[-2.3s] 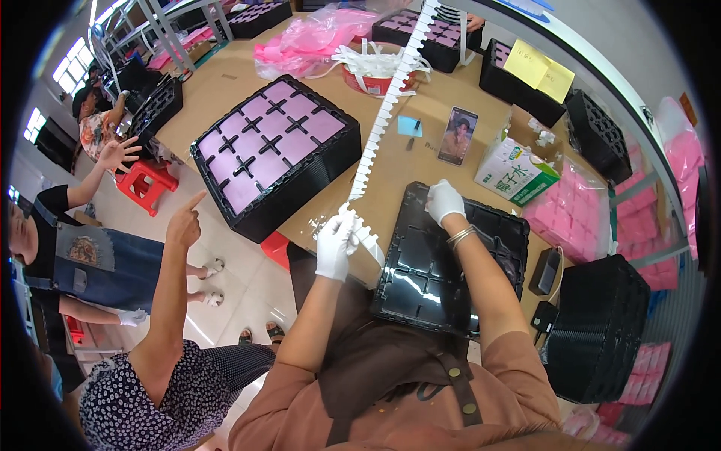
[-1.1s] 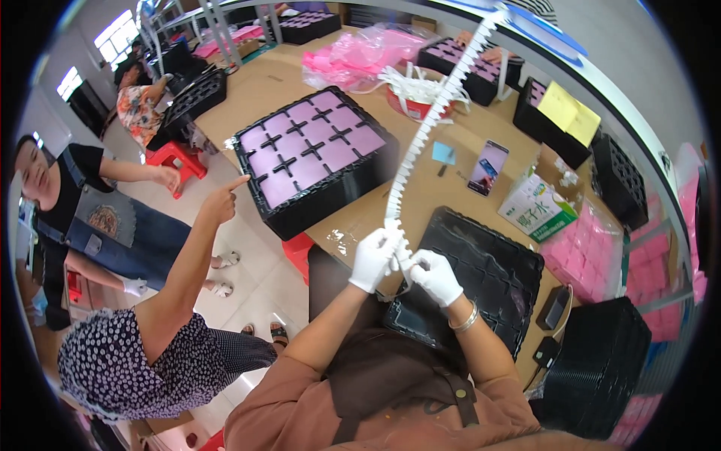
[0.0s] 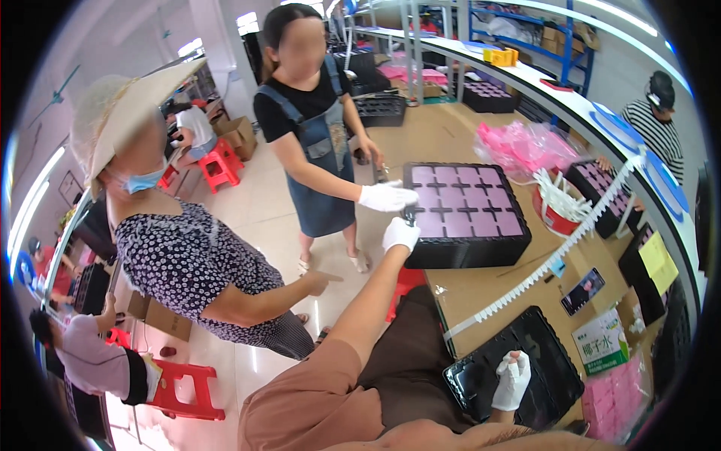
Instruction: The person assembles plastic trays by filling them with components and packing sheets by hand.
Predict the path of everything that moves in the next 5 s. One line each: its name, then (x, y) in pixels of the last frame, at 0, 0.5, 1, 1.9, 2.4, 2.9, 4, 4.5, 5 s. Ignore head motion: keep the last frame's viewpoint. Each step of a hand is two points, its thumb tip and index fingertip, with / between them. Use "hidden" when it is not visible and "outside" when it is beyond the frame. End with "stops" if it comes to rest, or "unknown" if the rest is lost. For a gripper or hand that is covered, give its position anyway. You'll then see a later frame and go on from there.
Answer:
long white strip of adhesive tabs: (567, 246) (567, 246) (567, 246) (567, 246) (555, 246) (550, 249) (553, 242) (564, 251) (568, 250)
left hand: (413, 223)/(404, 227) (414, 225)/(404, 226) (435, 195)/(431, 195) (438, 249)/(429, 237) (519, 287)/(515, 272) (517, 284)/(513, 285) (513, 278)/(511, 282) (490, 307)/(493, 328) (497, 327)/(496, 332)
right hand: (512, 356)/(511, 353) (509, 354)/(508, 350) (517, 352)/(516, 347) (523, 365)/(527, 361) (495, 377)/(505, 372) (480, 375)/(489, 368) (496, 323)/(503, 313) (484, 340)/(480, 340) (501, 357)/(503, 356)

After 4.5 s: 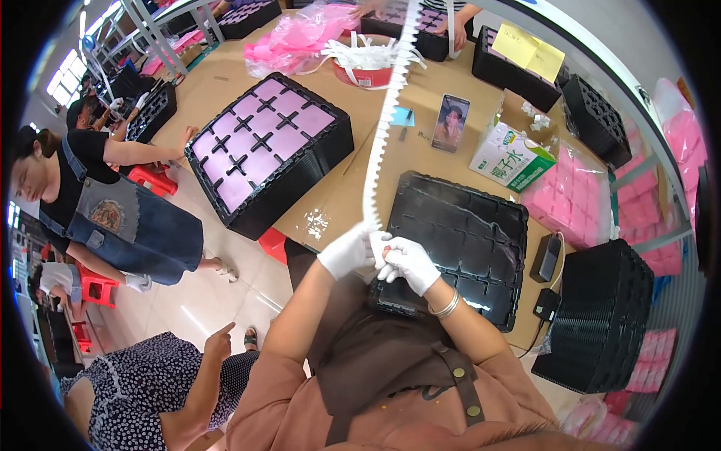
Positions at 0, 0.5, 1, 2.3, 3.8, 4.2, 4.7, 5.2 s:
long white strip of adhesive tabs: (385, 117) (380, 114) (375, 106) (383, 117) (378, 101) (369, 107) (366, 111) (371, 106)
left hand: (364, 215)/(385, 229) (386, 229)/(390, 233) (376, 226)/(378, 225) (364, 228)/(366, 222) (356, 232)/(360, 232) (358, 234)/(362, 234) (355, 237)/(359, 236) (353, 240)/(355, 234)
right hand: (384, 251)/(382, 252) (415, 255)/(417, 253) (509, 224)/(510, 220) (495, 302)/(498, 300) (510, 224)/(512, 221) (512, 223)/(511, 223) (514, 220)/(515, 220) (529, 184)/(529, 183)

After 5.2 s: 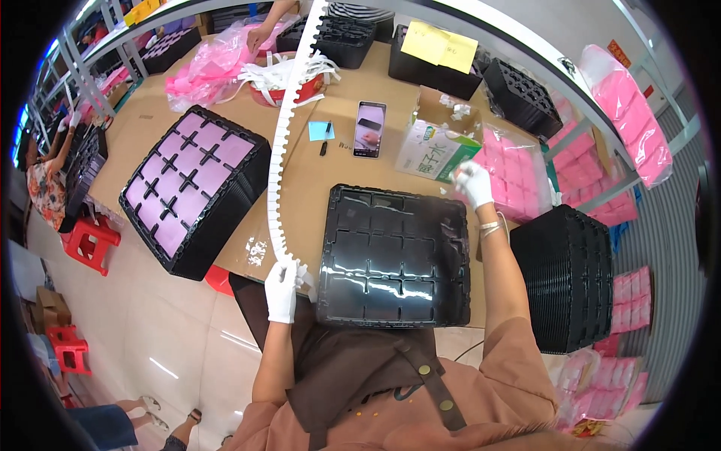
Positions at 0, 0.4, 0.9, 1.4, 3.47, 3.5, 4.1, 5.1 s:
long white strip of adhesive tabs: (282, 130) (285, 114) (298, 125) stops
pink packing sheet: hidden hidden (506, 172) (477, 184) (401, 257) stops
left hand: (292, 263)/(293, 257) (288, 264)/(291, 261) (276, 250)/(253, 236) (439, 217)/(450, 224) (339, 289)/(322, 265) (339, 286)/(320, 261) (332, 293)/(312, 265) (358, 236)/(352, 215)
right hand: (458, 173)/(457, 172) (483, 124)/(483, 120) (477, 183)/(479, 179) (466, 236)/(464, 232) (461, 271)/(461, 271) (461, 271)/(461, 271) (467, 278)/(471, 274) (472, 216)/(467, 216)

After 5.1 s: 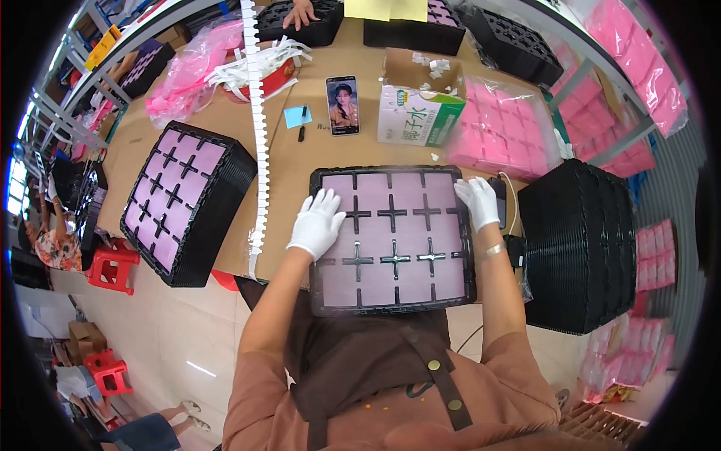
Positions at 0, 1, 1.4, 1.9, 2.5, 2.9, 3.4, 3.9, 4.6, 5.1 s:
long white strip of adhesive tabs: (260, 126) (260, 126) (260, 126) (260, 126) (268, 112) (237, 134) (236, 132) (251, 127) (240, 143) (263, 125)
black plastic tray: (393, 238) (390, 233) (383, 221) (171, 199) stops
pink packing sheet: (393, 238) (390, 233) (383, 221) (171, 199) stops
left hand: (346, 219)/(338, 198) (325, 282)/(311, 271) (309, 296)/(292, 283) (152, 264)/(144, 265) (207, 245)/(187, 237) (275, 220)/(279, 223) (273, 221)/(279, 223) (288, 222)/(295, 222) (288, 218)/(298, 220) (309, 217)/(318, 220)
right hand: (470, 181)/(465, 181) (472, 241)/(474, 245) (497, 227)/(488, 232) (284, 187)/(297, 163) (278, 194)/(277, 195) (296, 242)/(297, 236) (334, 205)/(335, 202) (311, 230)/(312, 224) (353, 282)/(352, 279) (337, 242)/(337, 240)

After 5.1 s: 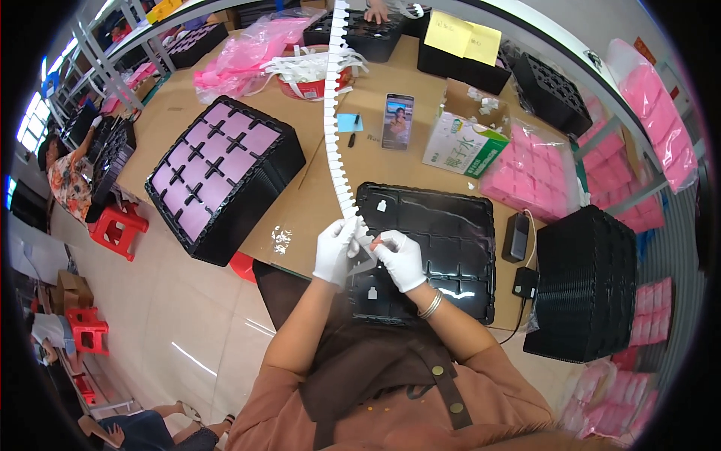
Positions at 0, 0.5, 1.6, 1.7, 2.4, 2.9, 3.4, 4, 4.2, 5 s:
long white strip of adhesive tabs: (330, 122) (326, 125) (303, 119) (306, 116) (318, 117) (311, 106) (314, 111) (316, 108) (310, 108) (306, 106)
left hand: (353, 219)/(360, 223) (358, 217)/(364, 220) (329, 221)/(335, 223) (328, 220)/(335, 222) (326, 224)/(333, 226) (326, 225)/(332, 230) (329, 227)/(334, 232) (330, 227)/(335, 231) (330, 227)/(335, 231) (322, 229)/(328, 232)
right hand: (374, 248)/(374, 245) (472, 221)/(476, 220) (474, 295)/(476, 292) (475, 300)/(478, 296) (480, 239)/(480, 236) (475, 222)/(475, 220) (474, 224)/(474, 222) (479, 206)/(477, 206) (501, 147)/(500, 144) (470, 179)/(468, 179)

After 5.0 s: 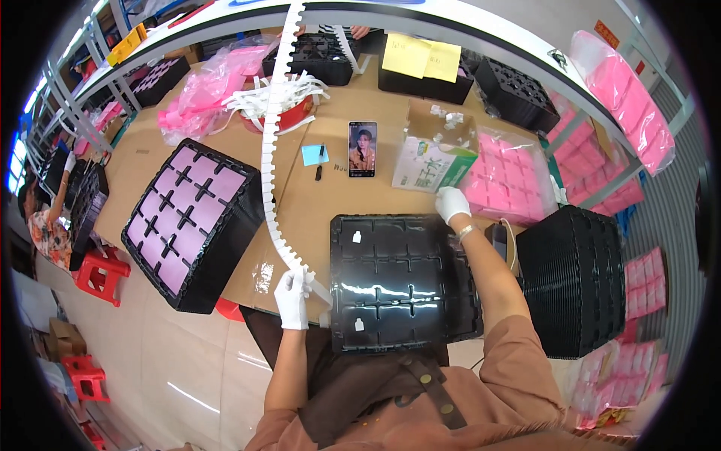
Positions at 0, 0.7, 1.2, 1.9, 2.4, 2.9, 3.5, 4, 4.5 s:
long white strip of adhesive tabs: (269, 147) (265, 156) (261, 168) (261, 179) (262, 196) (258, 199) (260, 189) (287, 152) (287, 152)
pink packing sheet: hidden hidden hidden hidden hidden hidden hidden (493, 174) (507, 184)
small white adhesive tab: (359, 325) (359, 325) (359, 325) (359, 325) (359, 324) (358, 324) (373, 257) hidden hidden
left hand: (300, 268)/(307, 270) (276, 271)/(280, 271) (281, 277)/(285, 276) (288, 280)/(292, 278) (289, 281)/(292, 278) (289, 283)/(292, 279) (284, 285)/(287, 284) (282, 283)/(277, 276) (291, 277)/(281, 271)
right hand: (442, 196)/(440, 196) (362, 234)/(361, 232) (363, 236)/(364, 232) (369, 238)/(367, 238) (369, 318)/(366, 315) (365, 318)/(366, 316) (389, 246)/(390, 247) (502, 148)/(501, 147) (485, 183)/(486, 182)

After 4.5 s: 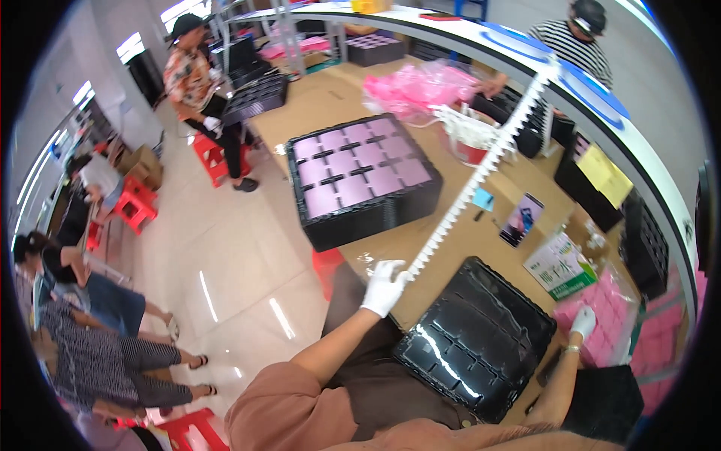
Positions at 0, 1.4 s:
pink packing sheet: (597, 319) (493, 332)
left hand: (405, 275)/(400, 265) (466, 337)/(449, 322)
right hand: (583, 308)/(583, 307) (531, 337)/(545, 331)

